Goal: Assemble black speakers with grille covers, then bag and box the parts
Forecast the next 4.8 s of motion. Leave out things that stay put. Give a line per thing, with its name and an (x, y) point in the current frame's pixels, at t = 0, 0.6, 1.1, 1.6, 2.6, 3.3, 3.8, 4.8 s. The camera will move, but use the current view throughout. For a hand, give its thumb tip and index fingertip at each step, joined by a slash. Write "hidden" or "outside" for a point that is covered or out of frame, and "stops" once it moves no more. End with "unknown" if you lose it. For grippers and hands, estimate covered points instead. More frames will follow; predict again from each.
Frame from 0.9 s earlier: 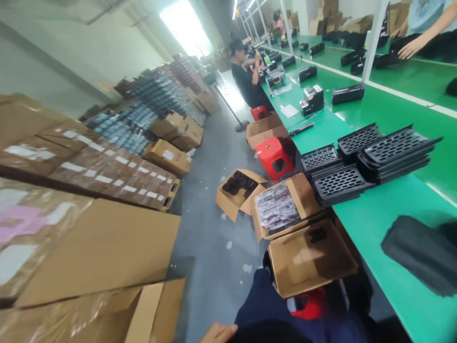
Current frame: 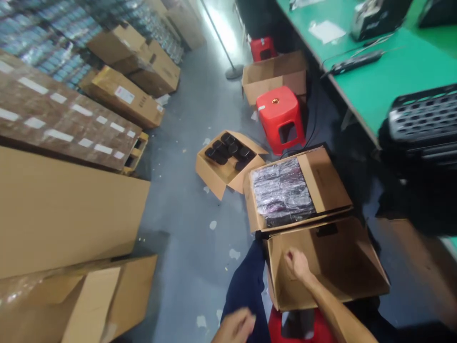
bunch of clear plastic bags: hidden (269, 223) (294, 257) (301, 277) (305, 274) (274, 251) (267, 261) (287, 270)
black speaker grille: (280, 217) (275, 222) (302, 246) (306, 272) (305, 263) (292, 252) (290, 247) (276, 246)
left hand: (260, 307)/(256, 325) (251, 229)/(268, 231) (287, 254)/(291, 243) unknown
right hand: (288, 257)/(284, 261) (278, 230)/(275, 226) (296, 254)/(302, 250) (318, 281)/(322, 272) (301, 287)/(299, 287) (309, 265)/(308, 266) (284, 259)/(287, 259) (301, 261)/(304, 267)

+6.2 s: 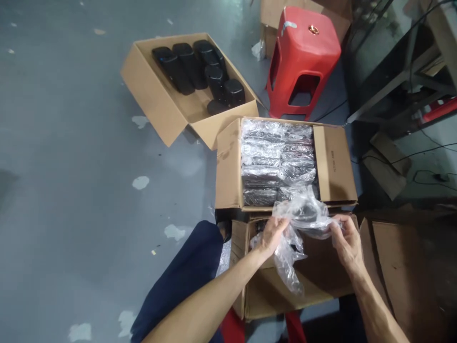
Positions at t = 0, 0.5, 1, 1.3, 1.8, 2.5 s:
bunch of clear plastic bags: (286, 260) (282, 289) (271, 291) (270, 305) (264, 311) (274, 281)
black speaker grille: (308, 213) (316, 260) (277, 230) (273, 233) (272, 230) hidden
clear plastic bag: hidden hidden hidden (270, 242) (263, 245) (309, 255)
left hand: (289, 216)/(291, 214) (309, 246)/(302, 248) (299, 293)/(292, 290) (305, 325)/(282, 325) (277, 322)/(275, 320) (313, 301)/(303, 264)
right hand: (330, 222)/(329, 223) (333, 249)/(320, 247) (295, 284)/(291, 276) (279, 251)/(279, 253) (269, 249)/(266, 246) (319, 272)/(315, 269)

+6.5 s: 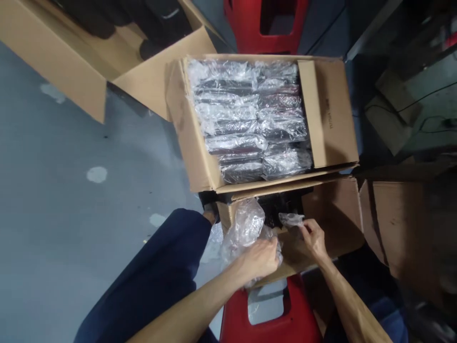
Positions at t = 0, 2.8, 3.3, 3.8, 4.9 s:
bunch of clear plastic bags: (250, 240) (264, 255) (266, 243) hidden (276, 236)
clear plastic bag: (291, 220) (309, 222) (324, 223) hidden hidden
left hand: (272, 256)/(273, 247) (293, 229)/(281, 239) (290, 231)/(286, 227) unknown
right hand: (300, 224)/(298, 228) (316, 226)/(313, 229) (335, 231)/(337, 239) (325, 230)/(329, 218) (291, 240)/(293, 246)

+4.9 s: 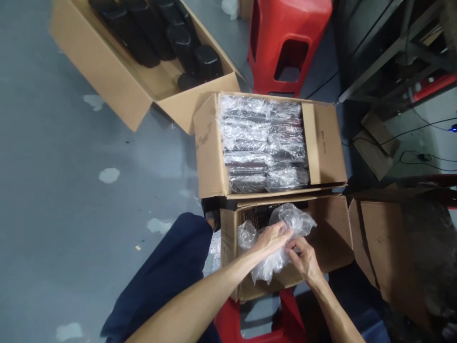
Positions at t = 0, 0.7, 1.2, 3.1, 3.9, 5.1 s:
bunch of clear plastic bags: (275, 245) (268, 235) (275, 256) (257, 269) (264, 249) (292, 277)
bagged black speaker grille: (287, 178) (282, 179) (315, 223) (293, 225) (316, 233) (319, 247)
left hand: (291, 230)/(286, 238) (274, 246)/(291, 228) (300, 246)/(291, 244) (262, 267)/(275, 263) (296, 260)/(291, 248) (310, 258)/(308, 254)
right hand: (289, 248)/(289, 254) (281, 184)/(283, 187) (329, 229)/(329, 232) (304, 228)/(307, 236) (324, 234)/(319, 238) (310, 271)/(304, 263)

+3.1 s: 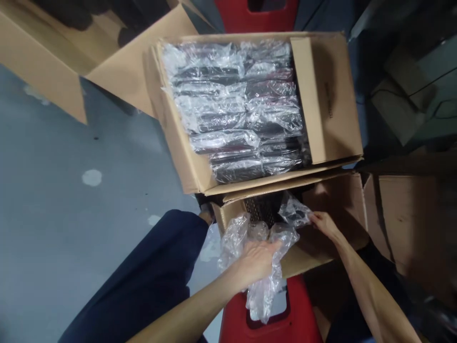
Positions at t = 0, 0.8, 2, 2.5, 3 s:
bunch of clear plastic bags: (257, 262) (262, 243) (293, 279) (282, 271) (273, 264)
bagged black speaker grille: (295, 212) (322, 223) (324, 244) hidden hidden
bagged black speaker grille: hidden hidden (228, 151) (227, 140) (293, 197)
left hand: (261, 260)/(277, 253) (299, 254)/(294, 238) (314, 259)/(313, 250) unknown
right hand: (309, 213)/(313, 220) (332, 222)/(327, 226) (314, 274)/(309, 258) (237, 148)/(231, 135) (321, 212)/(316, 206)

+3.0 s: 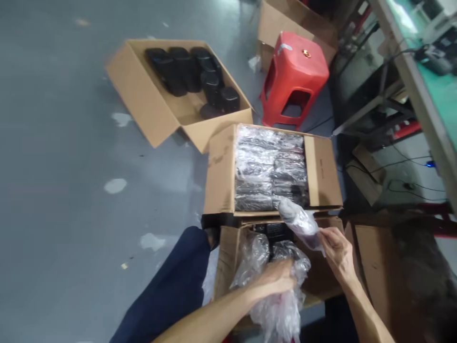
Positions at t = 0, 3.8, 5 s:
bunch of clear plastic bags: (275, 288) (289, 281) (286, 284)
bagged black speaker grille: (300, 223) (308, 249) hidden
left hand: (293, 283)/(295, 277) (295, 270)/(291, 275) (302, 270)/(295, 277)
right hand: (318, 233)/(314, 231) (338, 268)/(331, 275) (339, 275)/(340, 285)

